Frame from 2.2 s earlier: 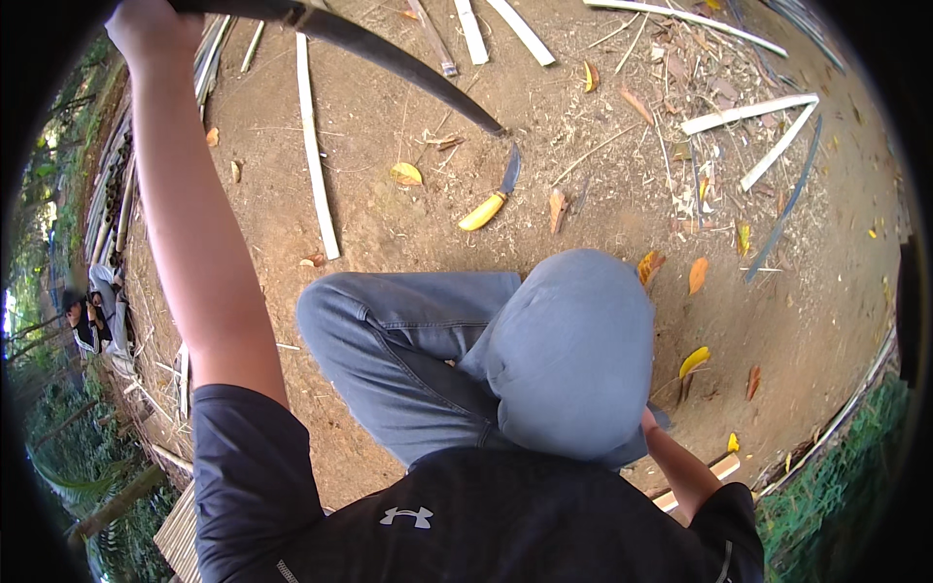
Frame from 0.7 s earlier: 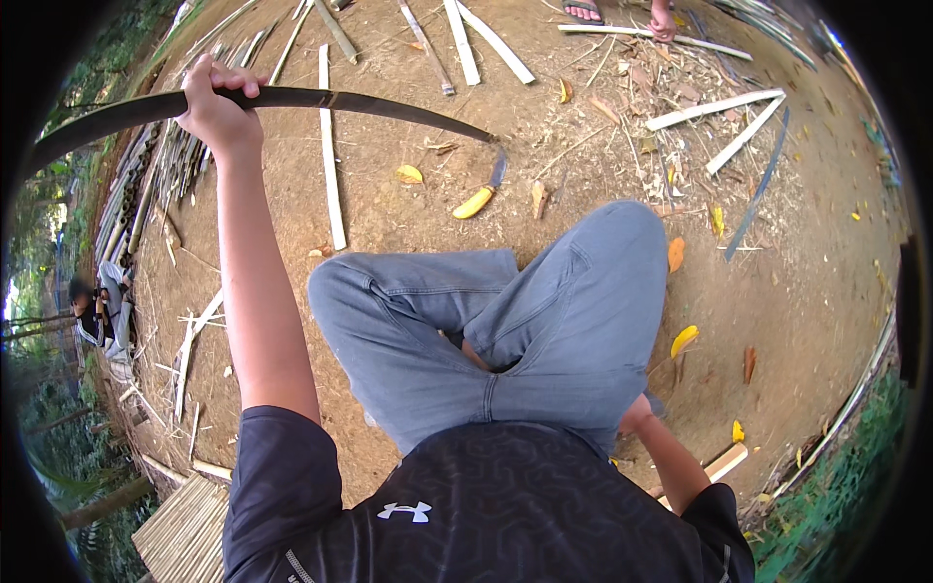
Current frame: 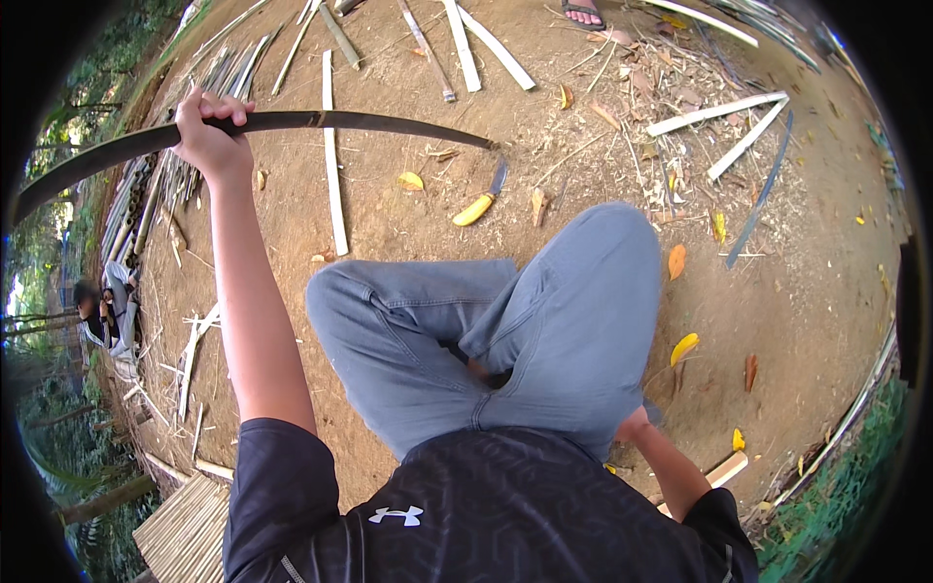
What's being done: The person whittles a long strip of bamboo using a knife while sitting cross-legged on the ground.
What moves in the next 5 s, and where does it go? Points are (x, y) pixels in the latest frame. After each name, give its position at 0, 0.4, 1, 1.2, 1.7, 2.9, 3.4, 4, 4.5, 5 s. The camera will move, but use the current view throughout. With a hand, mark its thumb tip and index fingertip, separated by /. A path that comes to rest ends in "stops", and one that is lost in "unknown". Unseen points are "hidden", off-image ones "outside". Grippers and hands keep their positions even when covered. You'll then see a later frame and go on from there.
long dark bamboo strip: (289, 120) (293, 109) (315, 69) (320, 70) (336, 50) (281, 105) (293, 109) (279, 148) (293, 160) (285, 162)
left hand: (198, 91)/(205, 113) (197, 78)/(203, 99) (231, 17)/(229, 45) (233, 16)/(232, 41) outside/(250, 7) (201, 74)/(208, 94) (210, 69)/(221, 90) (211, 118)/(224, 138) (214, 147)/(239, 168) (210, 153)/(230, 172)
right hand: (599, 422)/(596, 398) (596, 429)/(591, 404) (595, 425)/(591, 405) (595, 425)/(591, 405) (597, 431)/(596, 407) (601, 417)/(598, 393) (600, 421)/(598, 392) (496, 178)/(502, 178) (470, 203)/(498, 192) (476, 188)/(505, 189)

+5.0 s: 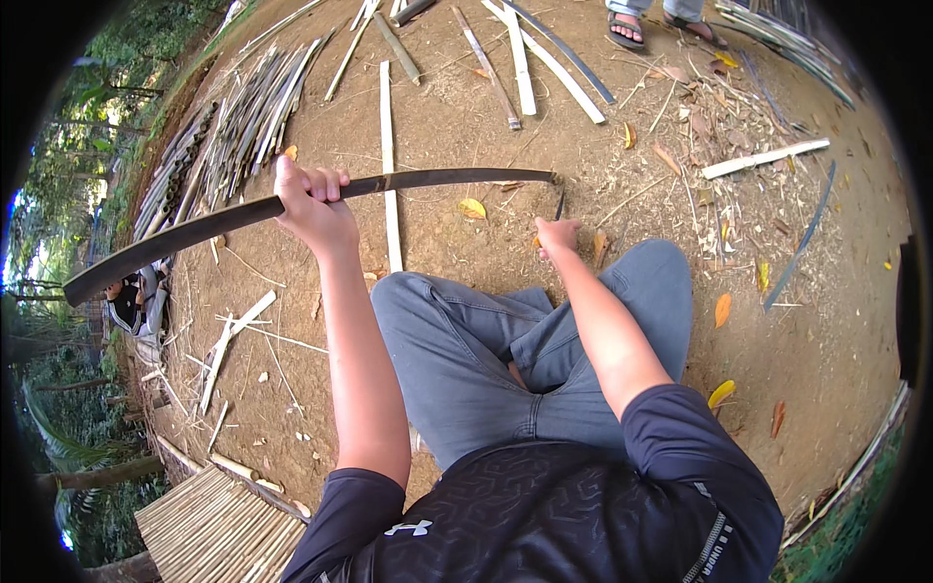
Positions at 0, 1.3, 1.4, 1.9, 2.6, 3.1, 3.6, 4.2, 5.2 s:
long dark bamboo strip: (364, 185) (377, 237) (378, 228) (383, 219) (380, 221) (362, 212) (353, 196) (363, 171) (371, 161)
yellow-handled knife: (557, 217) (476, 242) (510, 220) (476, 221) (517, 212) (515, 213) (541, 199) stops
left hand: (280, 164)/(301, 188) (312, 241)/(336, 257) (313, 232)/(336, 246) (313, 216)/(340, 215) (299, 230)/(324, 226) (276, 217)/(299, 214) (269, 194)/(296, 192) (272, 161)/(301, 162) (279, 142)/(308, 146)
right hand: (537, 221)/(565, 225) (490, 256)/(505, 257) (510, 237)/(522, 243) (492, 235)/(502, 236) (514, 229)/(524, 228) (525, 218)/(529, 212) (540, 211)/(545, 212) stops

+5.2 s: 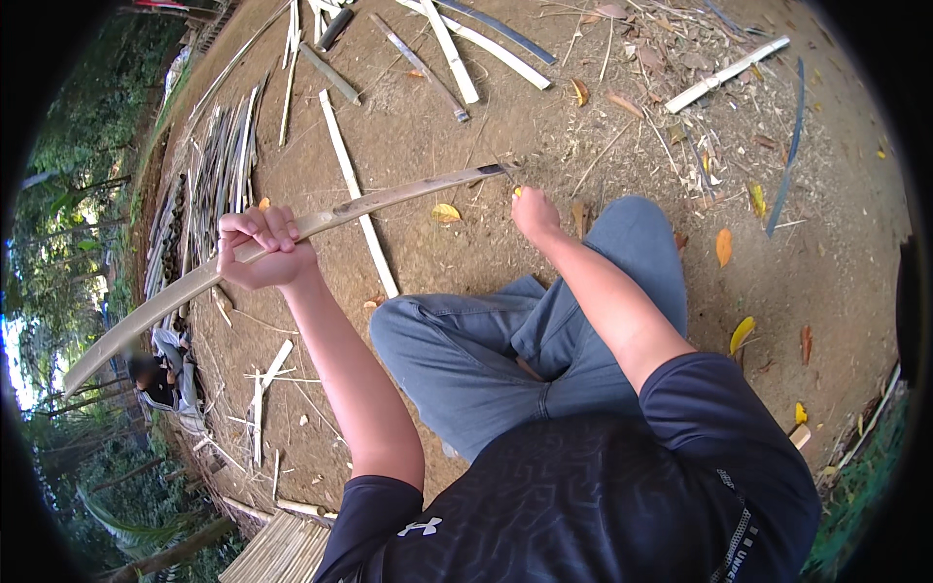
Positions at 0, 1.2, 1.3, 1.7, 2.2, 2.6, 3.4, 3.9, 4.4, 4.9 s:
long dark bamboo strip: (313, 223) (316, 204) (314, 211) (315, 218) (327, 217) (319, 266) (309, 264) (310, 260) (318, 249) (315, 257)
yellow-handled knife: (515, 187) (528, 175) (519, 180) (530, 172) (512, 177) (498, 207) (508, 204) (496, 203) (531, 202) (528, 207)
left hand: (225, 238)/(252, 232) (217, 220)/(252, 211) (217, 228)/(252, 219) (224, 230)/(258, 228) (225, 211)/(268, 225) (235, 244)/(268, 268) (237, 246)/(260, 264) (236, 246)/(254, 264) (242, 233)/(262, 255) (235, 243)/(257, 262)
right hand: (515, 194)/(523, 199) (528, 191)/(530, 191) (522, 197)/(524, 197) (524, 183)/(530, 187) (518, 189)/(529, 191) (505, 218)/(518, 210) (517, 217)/(530, 213) (507, 213)/(519, 205) (531, 216)/(544, 209) (536, 221)/(543, 215)

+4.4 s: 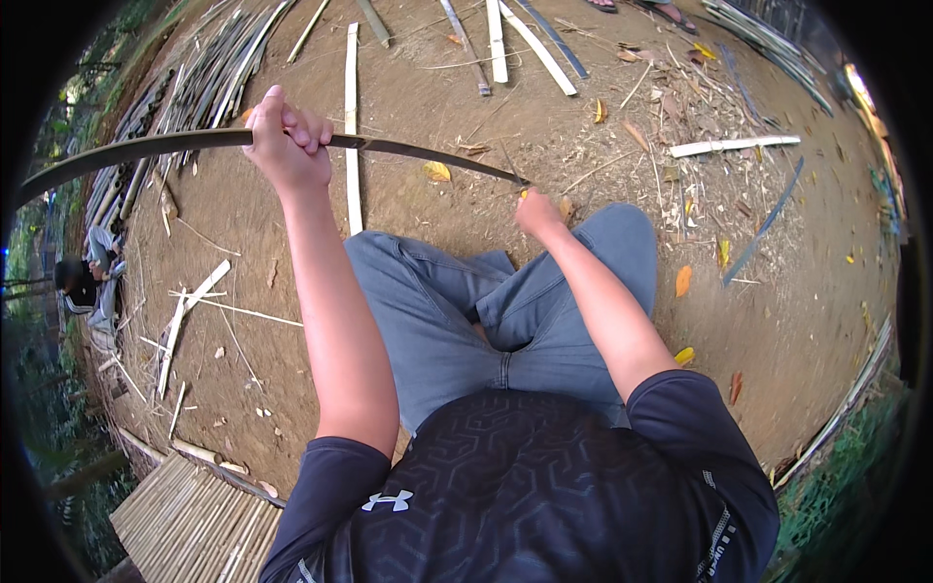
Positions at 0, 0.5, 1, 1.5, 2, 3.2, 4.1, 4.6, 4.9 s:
yellow-handled knife: (520, 188) (514, 193) (524, 188) hidden hidden (447, 160) (466, 175) (476, 176) (500, 180)
left hand: (273, 95)/(283, 126) (255, 106)/(268, 135) (265, 92)/(279, 123) (252, 103)/(264, 131) (250, 106)/(261, 136) (273, 90)/(291, 120) (290, 79)/(305, 116) stops
right hand: (518, 200)/(529, 198) (518, 207)/(524, 204) (524, 203)/(531, 198) (522, 203)/(529, 200) (520, 202)/(526, 199) (452, 179)/(466, 183) (470, 198)/(482, 195) (480, 194)/(493, 193) (497, 196)/(508, 193)

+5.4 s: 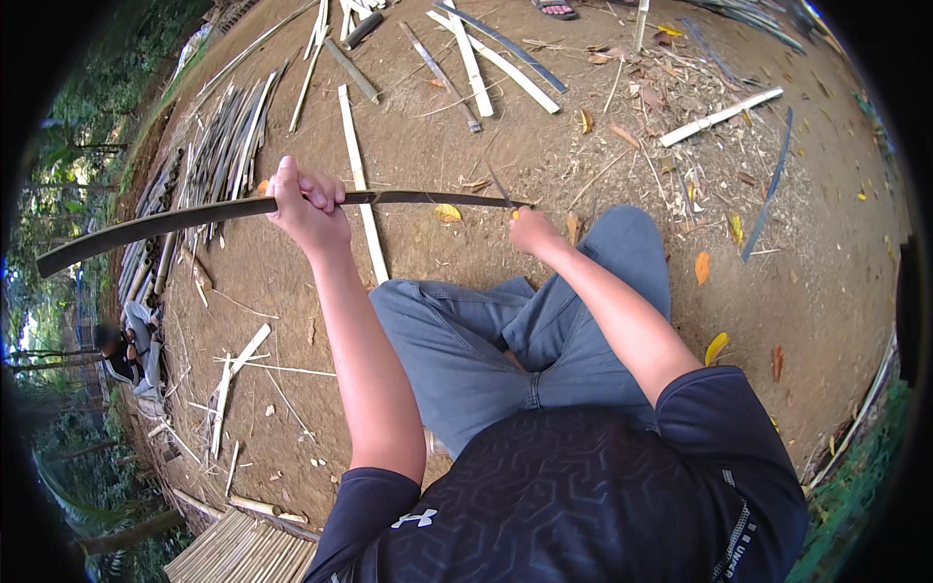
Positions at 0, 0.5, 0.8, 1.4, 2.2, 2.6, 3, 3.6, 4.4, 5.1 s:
long dark bamboo strip: (357, 197) (356, 193) (356, 185) (354, 187) (354, 193) (349, 196) (383, 187) (374, 189) (358, 187) (353, 189)
yellow-handled knife: (512, 208) (509, 217) (529, 223) (531, 226) (449, 217) (440, 213) (435, 204) (454, 195) (448, 199) (451, 206)
left hand: (284, 160)/(301, 187) (278, 158)/(296, 185) (278, 149)/(292, 176) (275, 153)/(293, 177) (277, 154)/(299, 178) (273, 159)/(295, 183) (313, 132)/(338, 162) (309, 139)/(327, 171) (284, 144)/(304, 170) (277, 150)/(294, 178)
right hand: (514, 223)/(523, 219) (515, 232)/(522, 226) (525, 239)/(529, 233) (525, 243)/(528, 243) (460, 238)/(473, 232) (451, 235)/(464, 230) (442, 227)/(463, 225) (461, 212)/(477, 208) (457, 221)/(463, 213) (463, 226)/(476, 222)

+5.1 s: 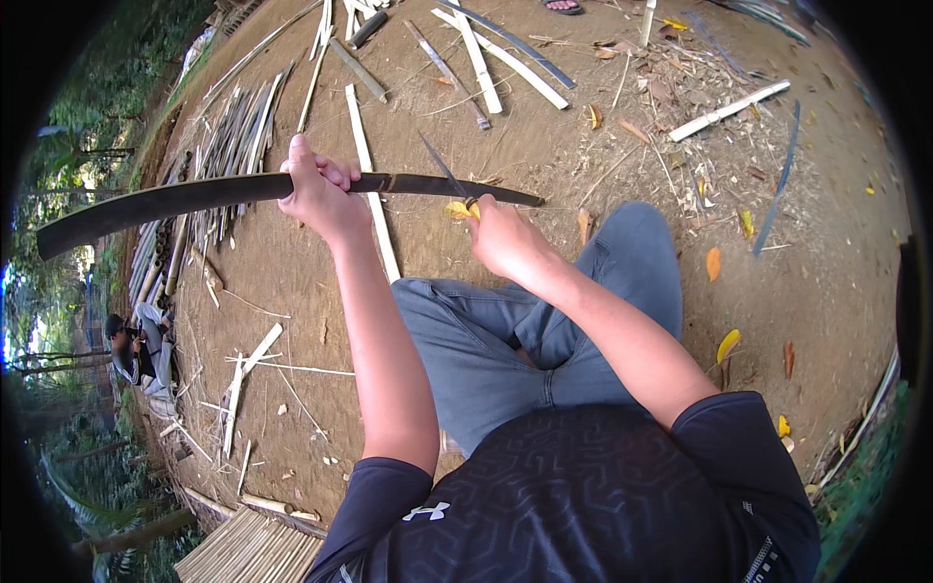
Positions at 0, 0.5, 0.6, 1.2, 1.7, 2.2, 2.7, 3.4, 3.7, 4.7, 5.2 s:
long dark bamboo strip: (372, 182) (349, 201) (336, 214) (338, 210) (341, 201) (336, 205) (345, 197) (343, 208) (360, 195) (362, 181) (372, 180)
yellow-handled knife: (469, 201) (481, 201) (451, 214) (513, 210) (526, 214) (528, 218) (544, 218) (520, 205) (446, 200) (421, 191) (480, 193)
left hand: (294, 142)/(312, 170) (271, 180)/(289, 199) (264, 192)/(282, 211) (267, 189)/(284, 207) (266, 176)/(284, 197) (262, 181)/(279, 203) (265, 172)/(286, 195) (273, 180)/(290, 205) (284, 164)/(304, 187) (298, 137)/(314, 159) (301, 139)/(321, 163)
right hand: (482, 221)/(495, 218) (488, 225)/(489, 217) (480, 228)/(479, 221) (524, 229)/(524, 222) (537, 228)/(541, 223) (539, 232)/(543, 227) (543, 238)/(548, 235) (523, 218)/(533, 224) (456, 217)/(473, 220) (434, 210)/(453, 207) (479, 213)/(494, 208)

